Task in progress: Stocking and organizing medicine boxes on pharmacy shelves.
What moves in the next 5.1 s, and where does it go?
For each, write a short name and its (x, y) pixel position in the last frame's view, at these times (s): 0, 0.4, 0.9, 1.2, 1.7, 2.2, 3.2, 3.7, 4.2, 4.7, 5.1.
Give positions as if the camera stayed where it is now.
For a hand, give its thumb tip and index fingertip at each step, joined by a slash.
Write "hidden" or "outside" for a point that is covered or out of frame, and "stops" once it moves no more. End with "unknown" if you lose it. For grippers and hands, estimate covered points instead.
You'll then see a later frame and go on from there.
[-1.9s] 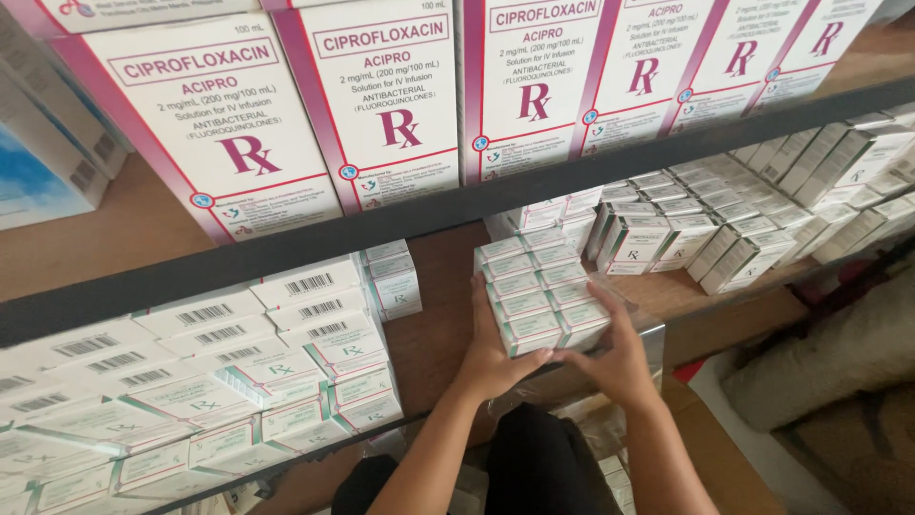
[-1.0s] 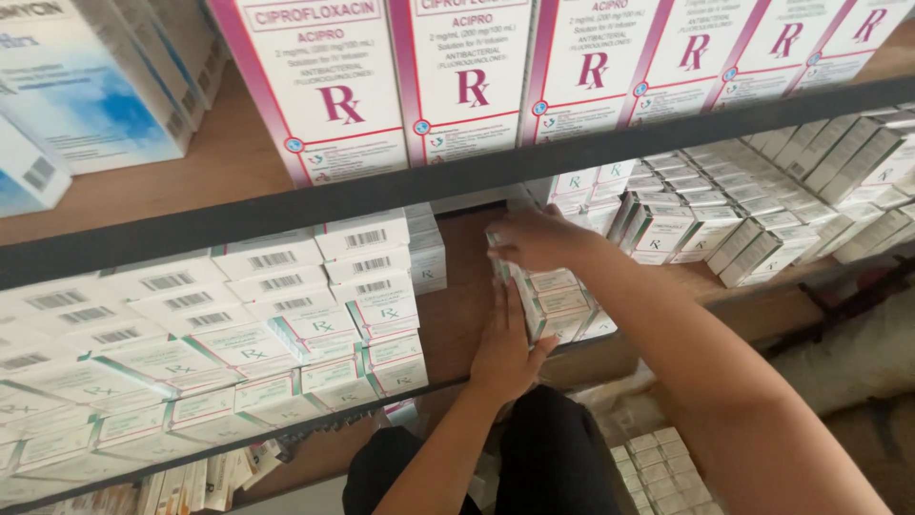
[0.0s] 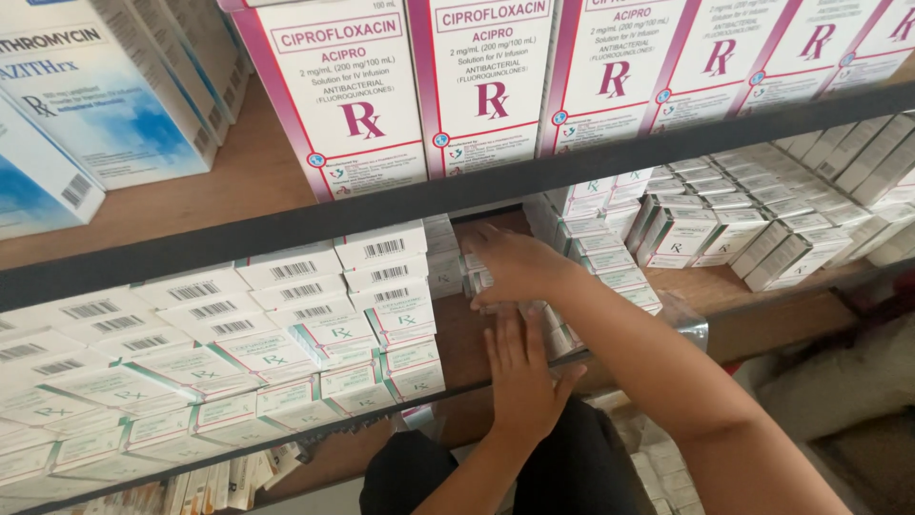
pair of small white-green medicine boxes: (480, 280) (466, 304) (457, 299) (461, 295) (459, 284) stops
pair of small white-green medicine boxes: (560, 335) (560, 335) (560, 335) (560, 335) (560, 335) (560, 335) (551, 299) (525, 333) (460, 332) hidden hidden
small white-green medicine box: (561, 272) (561, 272) (561, 272) (561, 272) (561, 272) (561, 272) (561, 272) (561, 272) (561, 272) (553, 274) (543, 288)
left hand: (578, 360)/(524, 309) (565, 346)/(533, 301) (558, 352)/(532, 312) (559, 353)/(533, 313) (526, 343)/(483, 299) (571, 345)/(526, 293) (498, 333)/(497, 287) (490, 316)/(466, 274) (510, 356)/(490, 301) (499, 362)/(475, 305) (502, 373)/(473, 303)
right hand: (479, 306)/(465, 244) (458, 327)/(437, 269) (466, 316)/(439, 271) (462, 315)/(433, 261) (483, 305)/(470, 274) (492, 249)/(495, 220) (561, 312)/(547, 279) (519, 340)/(505, 305) (482, 328)/(501, 271) (532, 319)/(518, 277) (559, 299)/(545, 266)

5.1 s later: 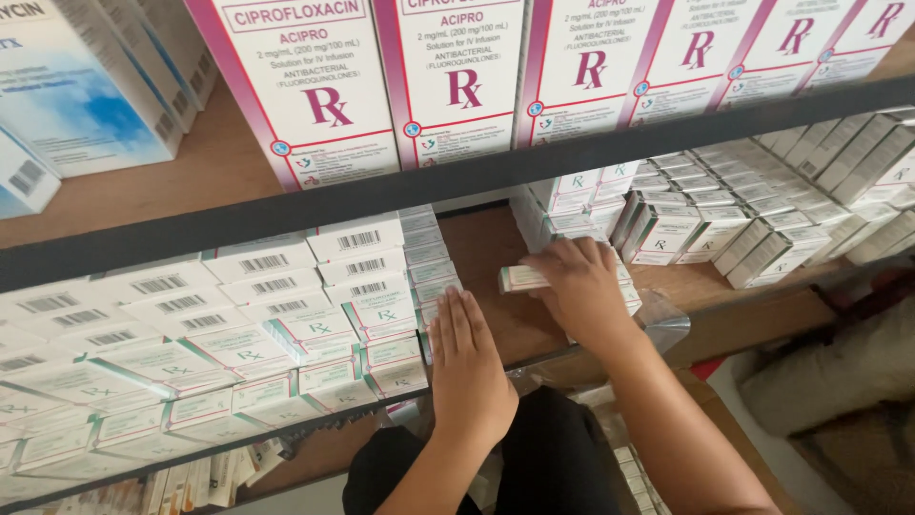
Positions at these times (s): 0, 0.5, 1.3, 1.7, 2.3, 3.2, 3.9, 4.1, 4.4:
small white-green medicine box: (526, 279) (487, 337) hidden hidden hidden hidden hidden hidden hidden
small white-green medicine box: (629, 299) (629, 299) (635, 300) (608, 311) (500, 280) (468, 237) stops
small white-green medicine box: (606, 275) (606, 275) (606, 275) (606, 275) (606, 275) (516, 310) hidden hidden hidden
small white-green medicine box: (598, 255) (598, 255) (598, 255) (598, 255) (598, 255) (598, 255) (598, 255) (562, 286) (557, 320)
left hand: (490, 365)/(460, 295) (459, 379)/(461, 314) (508, 333)/(497, 280) (519, 331)/(503, 276) (495, 321)/(483, 258) (489, 329)/(484, 258) (483, 323)/(490, 261) stops
right hand: (548, 291)/(533, 258) (487, 354)/(479, 300) (609, 310)/(642, 272) (571, 333)/(592, 311) (498, 306)/(510, 262) (506, 334)/(525, 298) (587, 300)/(612, 270) (558, 303)/(590, 267) (563, 330)/(574, 295)

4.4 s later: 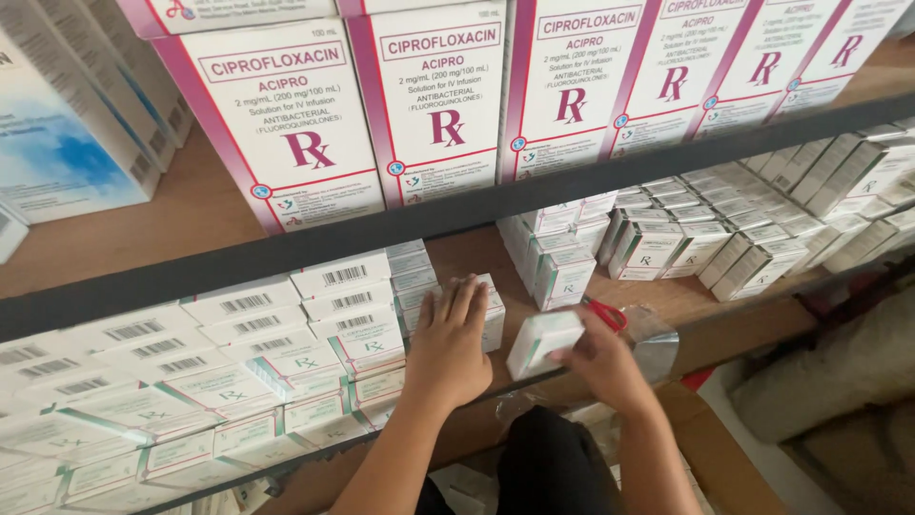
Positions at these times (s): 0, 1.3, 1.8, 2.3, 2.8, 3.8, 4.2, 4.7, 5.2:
small white-green medicine box: (545, 343) (457, 261) stops
small white-green medicine box: (566, 276) (521, 344) (488, 317) (488, 313) (470, 277) stops
small white-green medicine box: (555, 245) (555, 245) (555, 245) (555, 245) (555, 245) (516, 338) (494, 326) (483, 303) (483, 311)
right hand: (552, 350)/(562, 314) (514, 363)/(550, 310) (484, 347)/(492, 281) (473, 344)/(485, 275) (541, 279)/(584, 238) (530, 355)/(533, 318) (494, 352)/(497, 304) (482, 333)/(488, 289) (510, 261)/(486, 263)

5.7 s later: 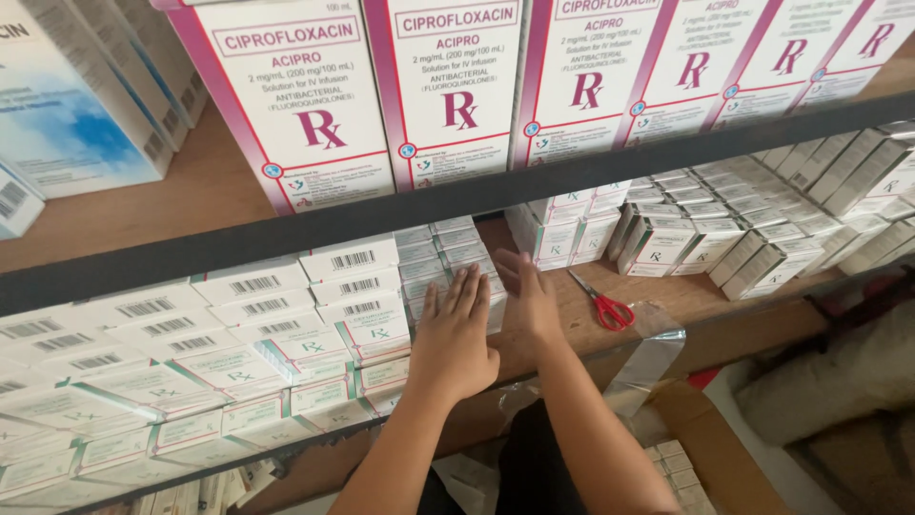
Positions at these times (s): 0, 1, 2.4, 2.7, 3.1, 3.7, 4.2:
plastic-wrapped bundle of medicine boxes: (579, 202) (613, 263) (567, 276) stops
red-handled scissors: (605, 305) hidden hidden (641, 293) (672, 313) (644, 325) (610, 355)
left hand: (484, 348)/(479, 275) (481, 347)/(474, 276) (580, 338)/(578, 326) (574, 349)/(571, 331) (660, 374)/(634, 298) (607, 339)/(608, 328) (588, 324)/(611, 338)
right hand: (523, 258)/(503, 250) (596, 308)/(666, 272) (624, 316)/(631, 309) (639, 298)/(647, 293) (687, 313)/(696, 308) (661, 342)/(678, 351) (616, 380)/(622, 361)

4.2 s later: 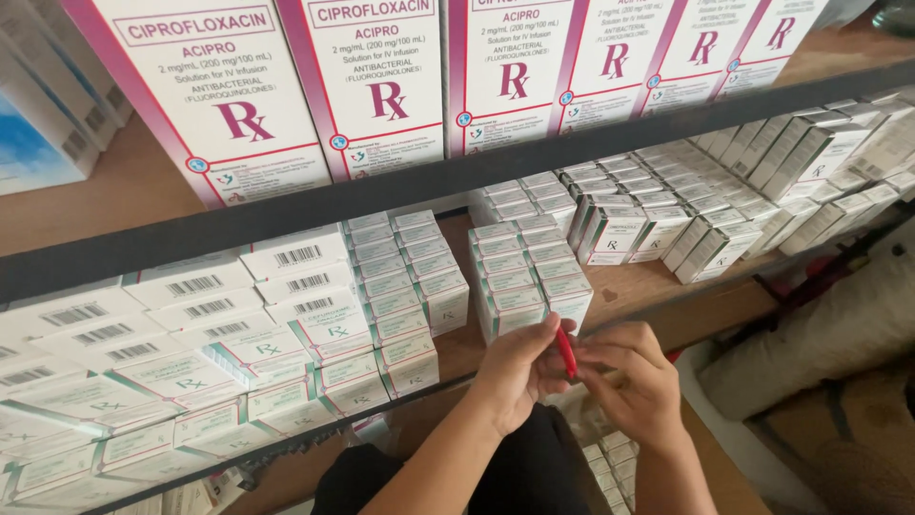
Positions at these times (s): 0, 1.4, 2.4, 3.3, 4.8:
red-handled scissors: (565, 348) (586, 316) (558, 305) (543, 327) (563, 316)
left hand: (550, 318)/(573, 331) (531, 352)/(528, 333) (523, 346)/(522, 336) stops
right hand: (577, 372)/(582, 352) (597, 324)/(595, 296) (564, 297)/(556, 299) (542, 328)/(544, 317) (570, 310)/(566, 311)

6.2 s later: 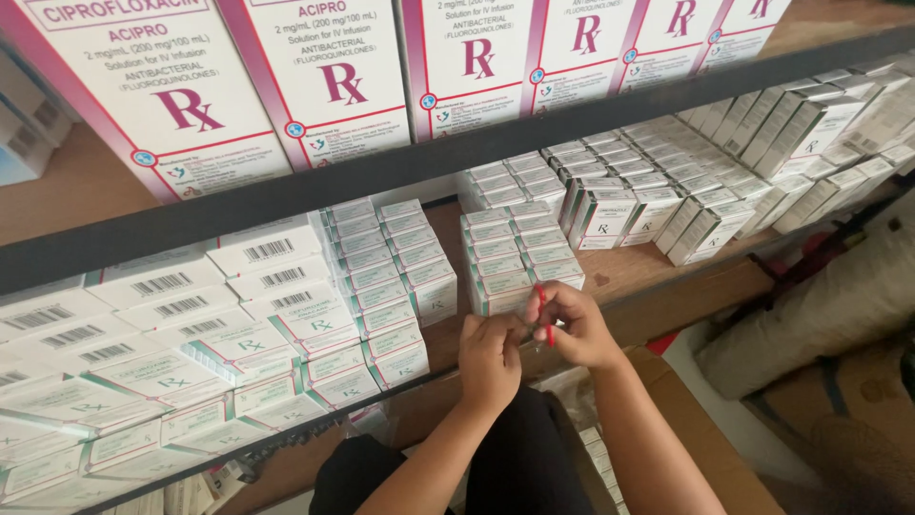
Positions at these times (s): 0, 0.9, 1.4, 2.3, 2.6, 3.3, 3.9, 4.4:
red-handled scissors: (542, 318) (546, 308) (539, 322) (653, 355) (640, 409) (636, 350) (613, 285) (602, 278)
left hand: (515, 332)/(519, 331) (514, 322)/(512, 323) (509, 317)/(507, 317) (492, 345)/(486, 335) (504, 354)/(480, 315) (581, 326)/(572, 250) (568, 319)/(564, 239) (573, 320)/(555, 235)
right hand: (535, 323)/(537, 312) (539, 310)/(538, 308) (531, 326)/(530, 324) (643, 368)/(646, 358) (628, 383)/(634, 388) (617, 345)/(628, 344) (621, 271)/(634, 285) (619, 278)/(627, 269)

